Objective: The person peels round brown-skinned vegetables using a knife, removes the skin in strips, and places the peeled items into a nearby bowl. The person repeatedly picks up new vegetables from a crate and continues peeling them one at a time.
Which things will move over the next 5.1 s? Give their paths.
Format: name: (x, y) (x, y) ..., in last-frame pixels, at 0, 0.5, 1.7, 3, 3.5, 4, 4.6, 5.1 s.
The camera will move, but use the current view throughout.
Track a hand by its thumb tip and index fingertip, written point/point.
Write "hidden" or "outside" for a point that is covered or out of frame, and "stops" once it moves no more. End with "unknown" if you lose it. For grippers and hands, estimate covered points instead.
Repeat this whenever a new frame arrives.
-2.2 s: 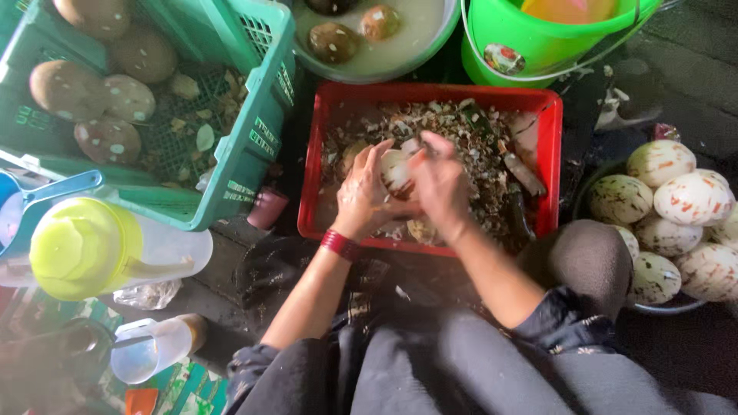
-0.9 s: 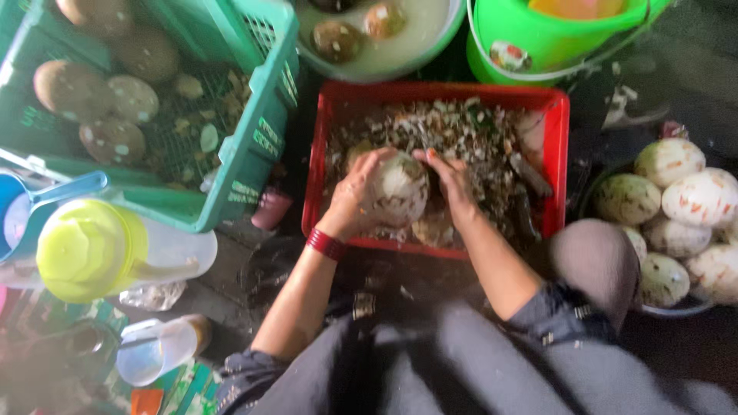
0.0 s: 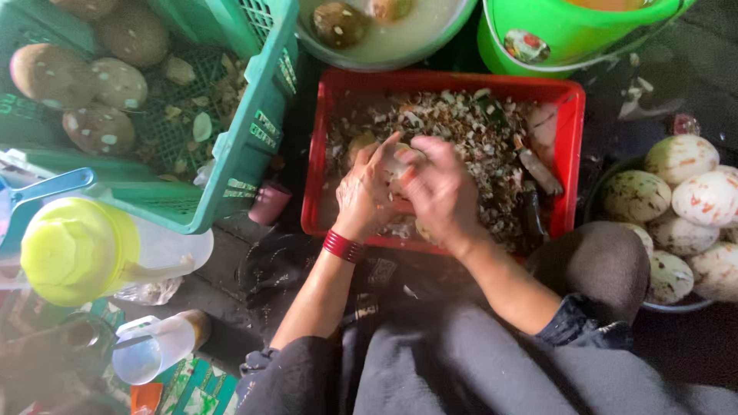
small peeling knife: (405, 140) (400, 140) (409, 125) (407, 137) (400, 153) (437, 126) (386, 155) (416, 122)
left hand: (422, 204)/(396, 132) (414, 200)/(388, 134) (402, 203)/(391, 132) (414, 199)/(378, 141) (410, 188)/(380, 139) (410, 203)/(398, 144) (418, 201)/(390, 134) (412, 212)/(389, 144)
right hand: (411, 164)/(412, 164) (419, 154)/(413, 146) (406, 143)/(399, 138) (411, 144)/(411, 147) (404, 171)/(397, 154) (440, 142)/(426, 145) (415, 153)/(412, 145) (426, 148)/(411, 141)

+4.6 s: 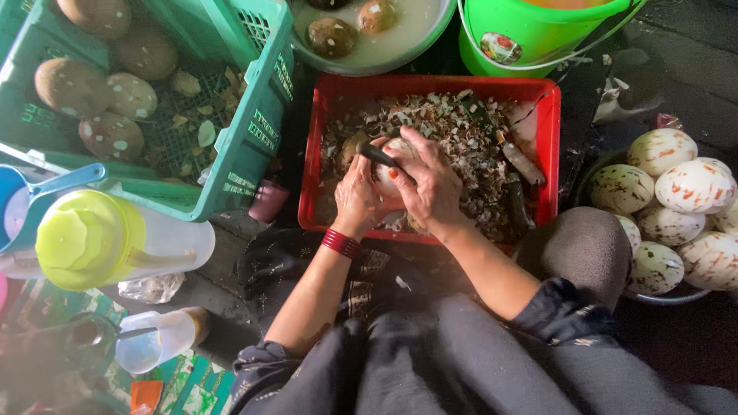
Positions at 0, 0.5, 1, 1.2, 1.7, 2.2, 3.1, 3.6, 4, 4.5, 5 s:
small peeling knife: (378, 156) (408, 126) (394, 148) (412, 121) (415, 126) (433, 128) (413, 130) (390, 150) (392, 145) (403, 132) hidden
right hand: (405, 152)/(403, 145) (418, 150)/(404, 145) (400, 170)/(395, 165) (418, 131)/(405, 135) (423, 135)/(415, 133) (435, 133)/(422, 134) (416, 141)/(405, 149) (410, 157)/(409, 150) (404, 165)/(403, 158) (408, 152)/(403, 151) (408, 146)/(401, 142)

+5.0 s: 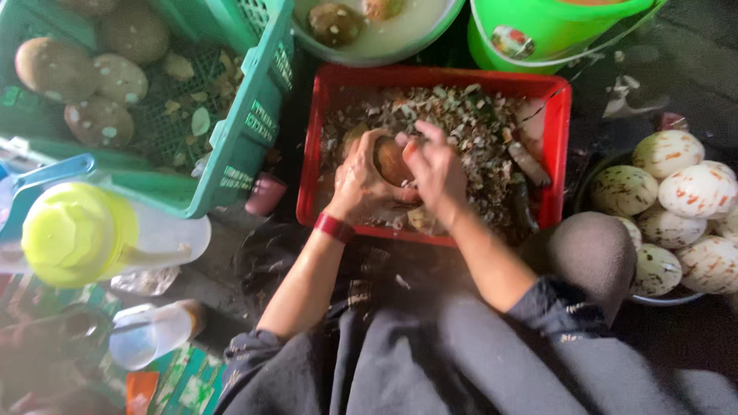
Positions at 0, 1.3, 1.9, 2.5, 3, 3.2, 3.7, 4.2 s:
small peeling knife: hidden (397, 116) (379, 128) (360, 140) (423, 125) (410, 126) (422, 119) (415, 110)
right hand: (411, 140)/(403, 135) (405, 137)/(398, 138) (401, 130)/(401, 133) (393, 143)/(398, 133) (431, 138)/(420, 148) (405, 140)/(410, 125) (438, 134)/(423, 134) (414, 135)/(397, 135)

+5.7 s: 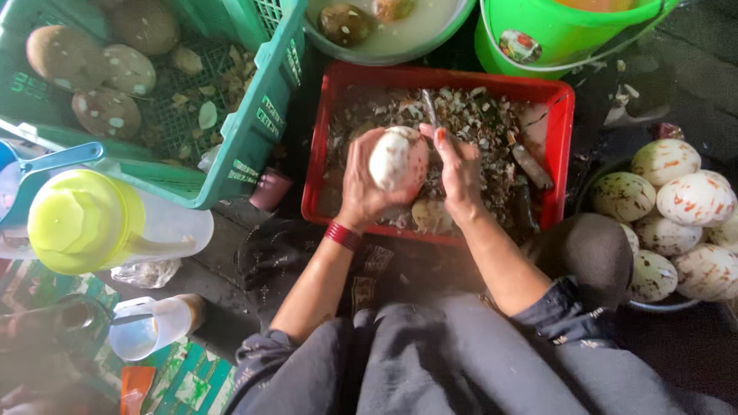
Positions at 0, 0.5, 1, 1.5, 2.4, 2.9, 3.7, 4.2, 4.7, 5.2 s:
small peeling knife: (431, 112) (427, 119) (423, 127) (411, 118) (422, 130) hidden hidden (438, 120) (424, 108) (433, 115)
left hand: (417, 190)/(384, 129) (414, 184)/(397, 129) (425, 188)/(398, 133) (412, 210)/(361, 150) (414, 176)/(392, 129) (419, 194)/(385, 133) (417, 187)/(399, 120) (420, 200)/(399, 137) (415, 204)/(407, 137) (424, 198)/(403, 134)
right hand: (446, 137)/(431, 137) (398, 146)/(396, 138) (414, 137)/(416, 126) (433, 140)/(420, 144) (408, 142)/(408, 141) (409, 155)/(409, 142) (406, 145)/(421, 119) (444, 134)/(429, 134) (432, 124)/(422, 127) (435, 140)/(421, 136)

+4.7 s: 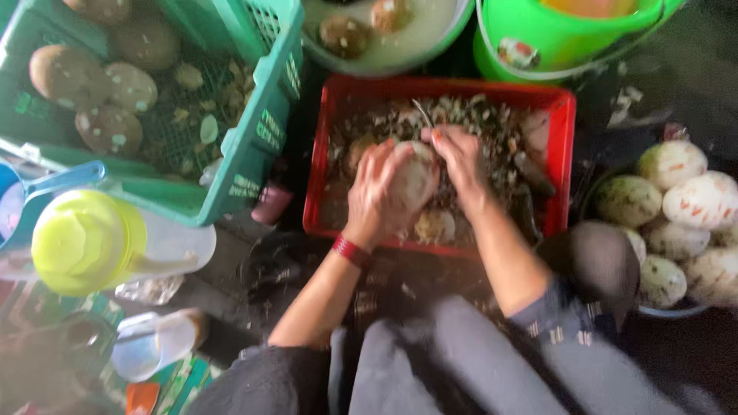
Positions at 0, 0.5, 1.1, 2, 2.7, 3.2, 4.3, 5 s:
partly peeled coconut: (409, 178) (411, 172) (402, 175) (408, 171) (395, 168) stops
small peeling knife: (424, 116) (434, 124) (436, 124) (438, 124) (435, 117) (377, 159) (425, 138) (422, 135)
left hand: (417, 213)/(408, 147) (426, 207)/(404, 144) (427, 208)/(401, 141) (419, 204)/(391, 140) (412, 210)/(382, 134) (419, 196)/(400, 137) (420, 204)/(394, 141) (424, 197)/(407, 139)
right hand: (433, 132)/(423, 135) (436, 149)/(422, 145) (419, 158)/(417, 148) (445, 142)/(432, 137) (431, 148)/(420, 143) (412, 162)/(408, 153) (423, 134)/(413, 135) (410, 159)/(419, 143)

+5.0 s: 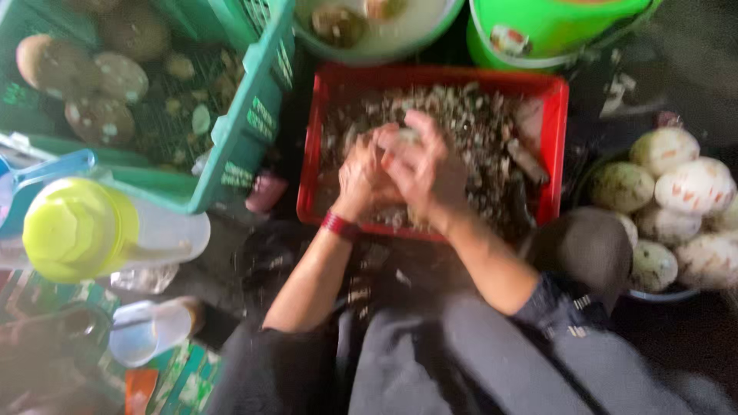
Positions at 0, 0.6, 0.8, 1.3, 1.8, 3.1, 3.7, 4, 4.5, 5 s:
small peeling knife: (416, 123) (413, 121) (401, 129) (367, 151) hidden (400, 130) (417, 112) (411, 133) (429, 124) (427, 129)
left hand: (418, 186)/(400, 127) (406, 179)/(367, 130) (400, 182)/(372, 120) (402, 167)/(386, 122) (415, 186)/(384, 123) (424, 178)/(393, 122) (397, 194)/(383, 123) (407, 167)/(381, 123) (414, 182)/(401, 130) (421, 184)/(396, 127)
right hand: (404, 147)/(413, 131) (414, 136)/(407, 124) (401, 152)/(399, 135) (393, 154)/(399, 150) (405, 144)/(400, 133) (406, 145)/(410, 130) (428, 131)/(416, 127) (409, 139)/(402, 128) (415, 134)/(418, 140) (415, 136)/(422, 121)

